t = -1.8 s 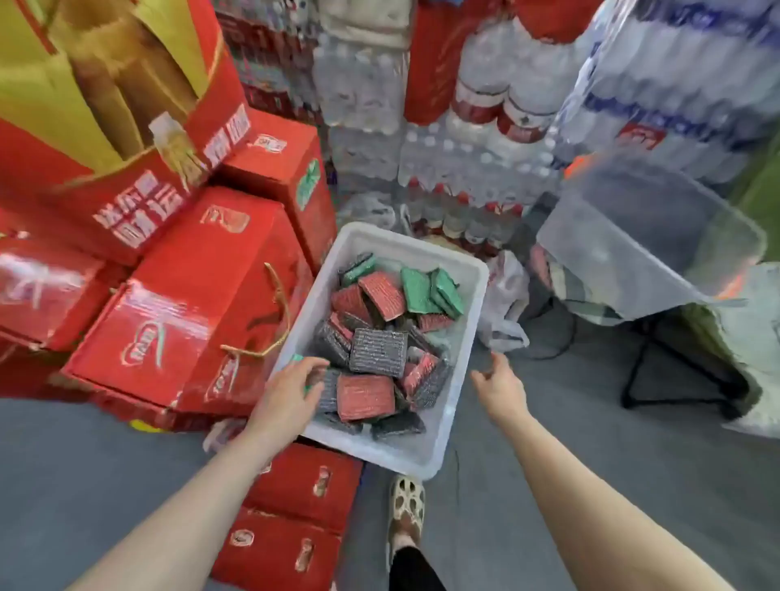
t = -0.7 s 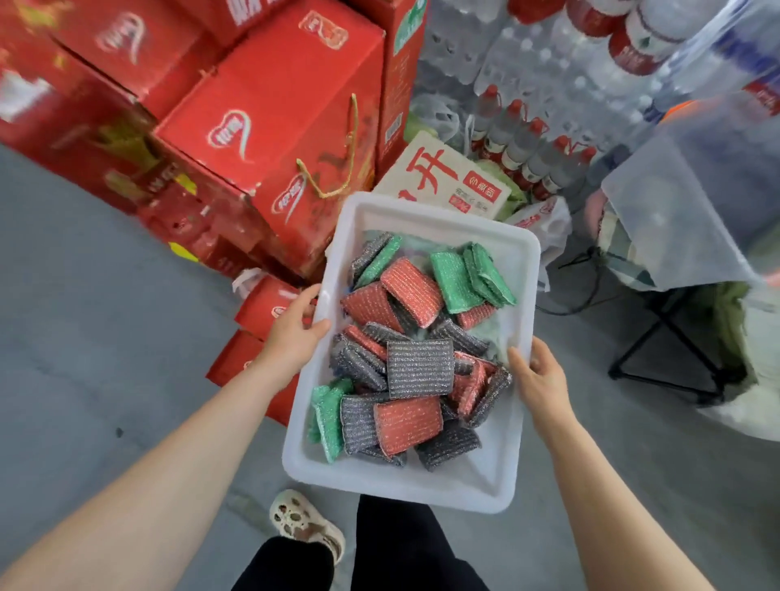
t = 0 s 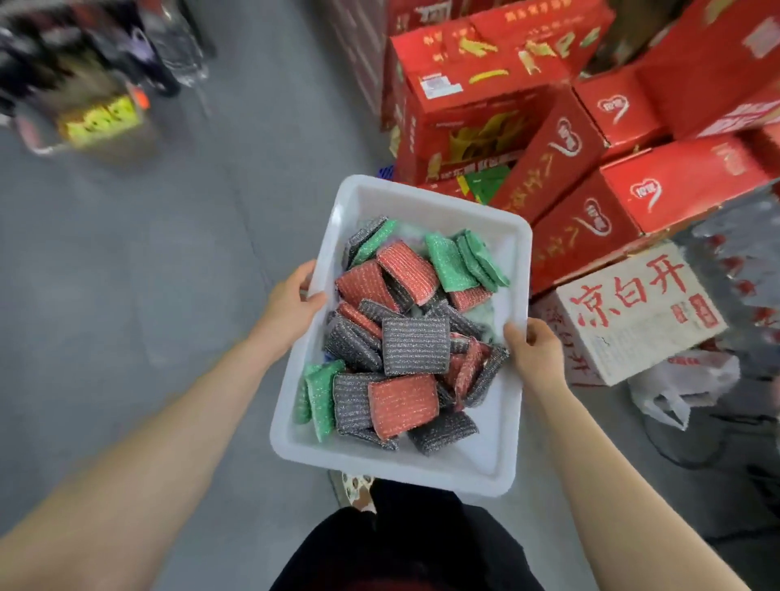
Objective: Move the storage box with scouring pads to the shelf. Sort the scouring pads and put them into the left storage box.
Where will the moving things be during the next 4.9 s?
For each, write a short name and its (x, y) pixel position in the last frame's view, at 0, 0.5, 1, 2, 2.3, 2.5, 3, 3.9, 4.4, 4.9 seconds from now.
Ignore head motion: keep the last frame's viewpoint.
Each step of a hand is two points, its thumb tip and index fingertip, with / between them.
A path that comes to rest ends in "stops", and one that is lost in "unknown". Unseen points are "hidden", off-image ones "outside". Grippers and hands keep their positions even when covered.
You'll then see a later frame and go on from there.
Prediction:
white plastic box of scouring pads: (408, 338) (313, 148) outside outside outside outside outside outside outside outside
gray scouring pad: (416, 346) (312, 131) outside outside outside outside outside outside outside outside
left hand: (322, 292)/(321, 258) (207, 108)/(194, 83) outside outside outside outside outside outside outside outside
right hand: (508, 323)/(511, 327) (387, 89)/(395, 80) outside outside outside outside outside outside outside outside

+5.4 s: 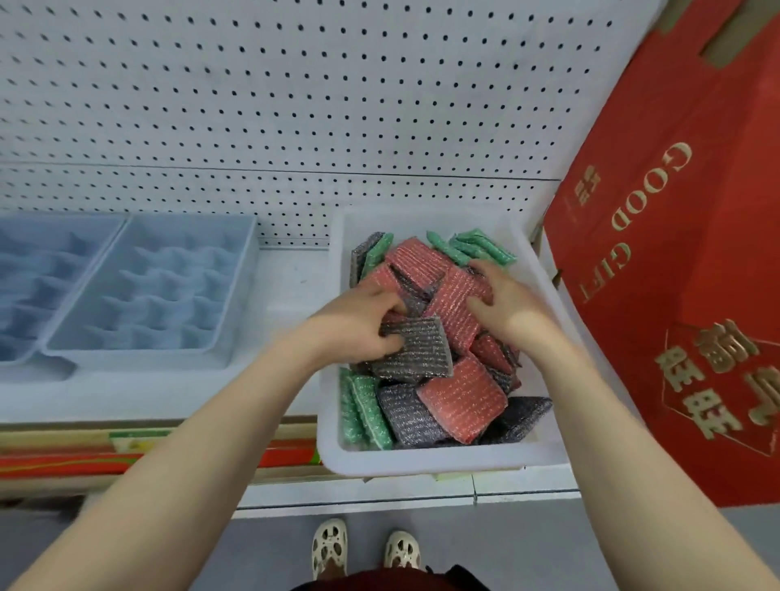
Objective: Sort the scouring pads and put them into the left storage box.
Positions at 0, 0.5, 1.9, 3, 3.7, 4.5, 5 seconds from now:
red scouring pad: (456, 305) (478, 270) (134, 214) (19, 216) (174, 238) (53, 221) hidden
gray scouring pad: hidden (421, 303) (75, 267) outside (44, 237) outside outside
gray scouring pad: hidden hidden (24, 237) outside outside outside outside
gray scouring pad: (414, 349) (397, 351) (74, 300) outside (51, 277) outside outside
red scouring pad: hidden hidden hidden hidden hidden (7, 283) outside
left hand: (409, 339)/(407, 303) (421, 331)/(410, 272) (55, 252)/(54, 241) outside (33, 242)/(12, 231) outside outside
right hand: (472, 294)/(471, 258) (493, 258)/(502, 229) (172, 195)/(168, 193) (74, 232)/(63, 227) (213, 253)/(225, 248) (131, 230)/(120, 223) outside/(19, 221)

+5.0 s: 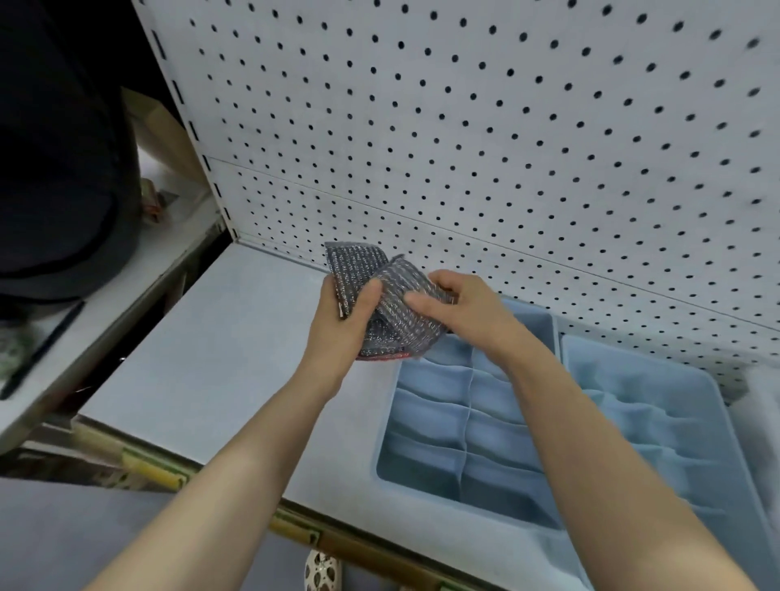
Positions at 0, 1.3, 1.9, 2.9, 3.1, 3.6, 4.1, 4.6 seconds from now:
gray scouring pad: (411, 305) (433, 304) (443, 304) (447, 298) stops
gray scouring pad: (355, 271) (382, 287) (365, 319) (395, 324) (439, 309) (429, 316) (443, 308) (443, 308)
gray scouring pad: (380, 336) (390, 343) (372, 351) (380, 333) (382, 329) (358, 326) (388, 336) (434, 320)
red scouring pad: (384, 356) (385, 371) (372, 360) hidden hidden hidden hidden (370, 339)
left hand: (379, 280)/(363, 269) (375, 299)/(371, 279) (349, 314)/(334, 277) (374, 312)/(368, 281) (362, 329)/(358, 291) (338, 327)/(322, 293) (356, 323)/(359, 294) (349, 337)/(339, 306)
right hand: (407, 285)/(412, 300) (429, 278)/(434, 298) (473, 308)/(469, 295) (408, 328)/(421, 318) (451, 317)/(460, 305) (450, 329)/(441, 318) (397, 345)/(408, 341) (454, 324)/(454, 307)

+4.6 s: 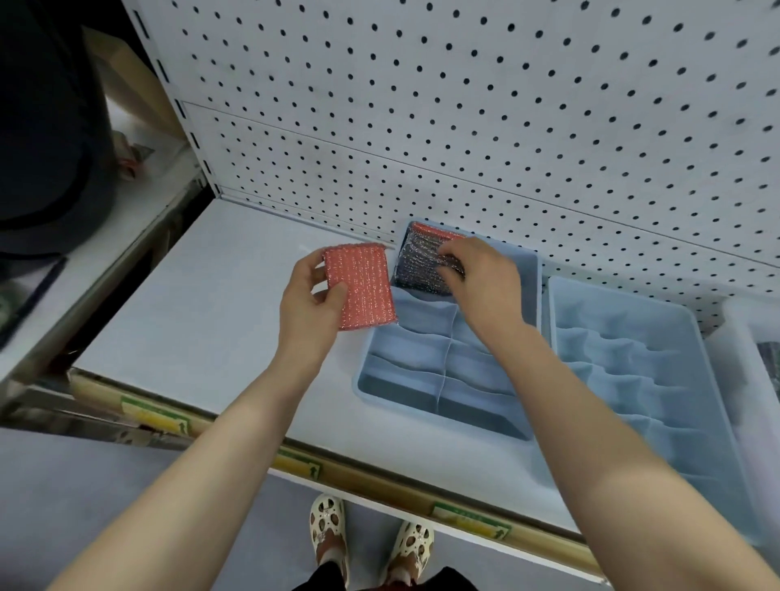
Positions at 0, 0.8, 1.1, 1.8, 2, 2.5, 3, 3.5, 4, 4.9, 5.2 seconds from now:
red scouring pad: (360, 285) (425, 274) stops
green scouring pad: hidden hidden hidden outside outside outside outside outside outside (415, 294) (409, 299)
green scouring pad: hidden hidden hidden hidden hidden hidden outside outside (699, 342) (338, 266) (348, 268)
red scouring pad: hidden hidden hidden outside outside outside outside outside (645, 348) (308, 283) (314, 280)
green scouring pad: hidden hidden hidden outside outside outside outside outside (648, 395) (347, 325) (352, 327)
left hand: (338, 281)/(326, 251) (372, 309)/(365, 272) (373, 314)/(374, 286) (410, 335)/(432, 297) (527, 361)/(552, 330) outside outside outside (688, 334)/(660, 298) (325, 264)/(298, 244) (336, 266)/(307, 238)
right hand: (442, 267)/(442, 250) (442, 284)/(443, 269) (444, 280)/(436, 272) (528, 332)/(532, 302) (708, 405)/(733, 369) outside outside outside (746, 330)/(747, 329) (431, 304)/(431, 279) (436, 306)/(433, 286)

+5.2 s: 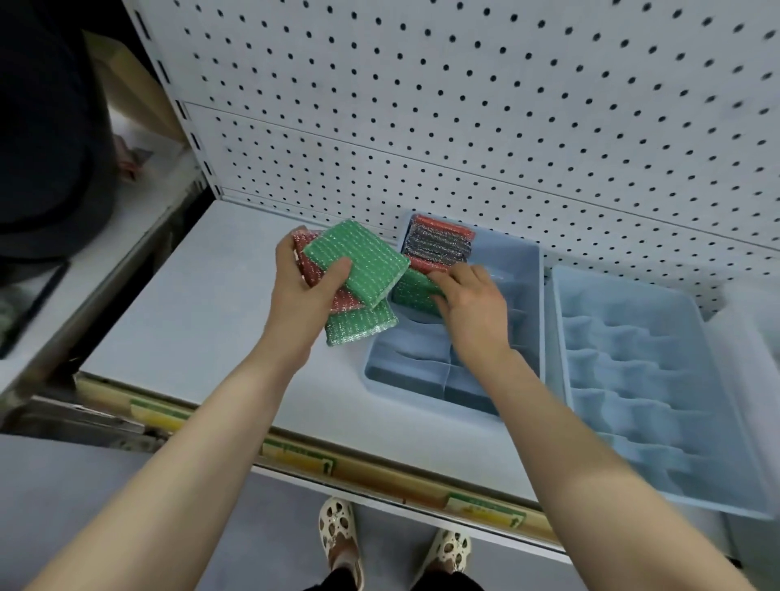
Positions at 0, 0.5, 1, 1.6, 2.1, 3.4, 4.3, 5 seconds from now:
green scouring pad: (417, 291) (420, 282) (424, 272) stops
green scouring pad: (357, 261) (431, 259) (416, 299) (418, 290) (419, 282) stops
red scouring pad: (323, 274) (369, 257) (327, 248) (399, 261) (415, 302) (411, 295) stops
green scouring pad: (361, 320) (389, 314) (366, 295) (396, 324) (349, 287) (332, 283) (428, 296) (407, 320)
left hand: (345, 259)/(315, 232) (382, 277)/(367, 244) (341, 260)/(320, 239) (403, 305)/(380, 252) (337, 283)/(296, 243) (316, 281)/(304, 264) (371, 309)/(366, 291) (367, 330)/(371, 303)
right hand: (443, 298)/(439, 278) (453, 256)/(460, 249) (434, 300)/(428, 281) (402, 274)/(409, 272) (451, 314)/(440, 306) (422, 304)/(416, 295) (452, 309)/(457, 288) (418, 325)/(424, 314)

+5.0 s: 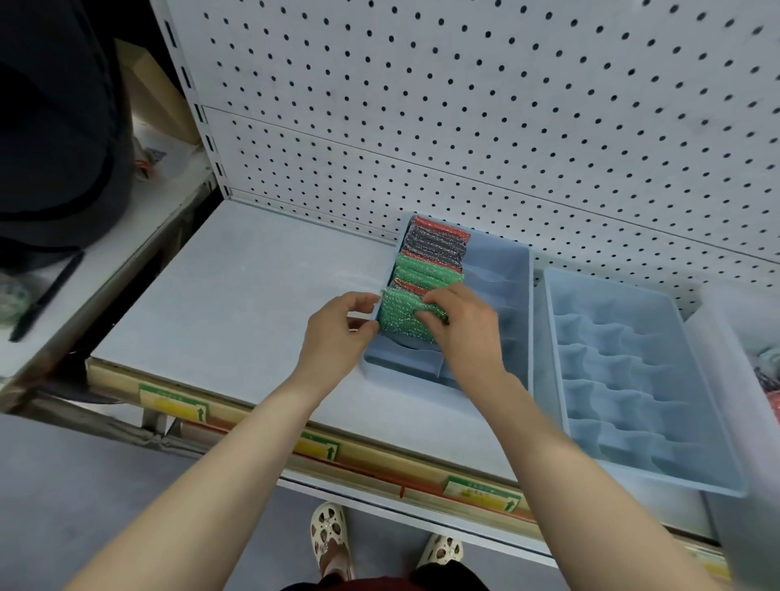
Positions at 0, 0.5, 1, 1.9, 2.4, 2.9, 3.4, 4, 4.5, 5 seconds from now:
gray scouring pad: hidden hidden hidden outside outside (667, 304) (416, 336) (401, 346) (410, 322) (396, 329)
bunch of red and gray scouring pads: hidden hidden outside outside outside (614, 325) (331, 278) (317, 302) (331, 293) (335, 291)
left hand: (372, 320)/(376, 296) (378, 317)/(380, 296) (677, 340)/(691, 308) outside outside (602, 316)/(588, 310) (313, 278)/(302, 279) (298, 301)/(287, 298) (313, 292)/(304, 289) (319, 291)/(309, 286)
right hand: (420, 317)/(426, 307) (457, 316)/(456, 299) outside outside outside (647, 329)/(641, 326) (439, 350)/(440, 327) (413, 344)/(423, 308) (431, 318)/(430, 300) (416, 336)/(410, 324)

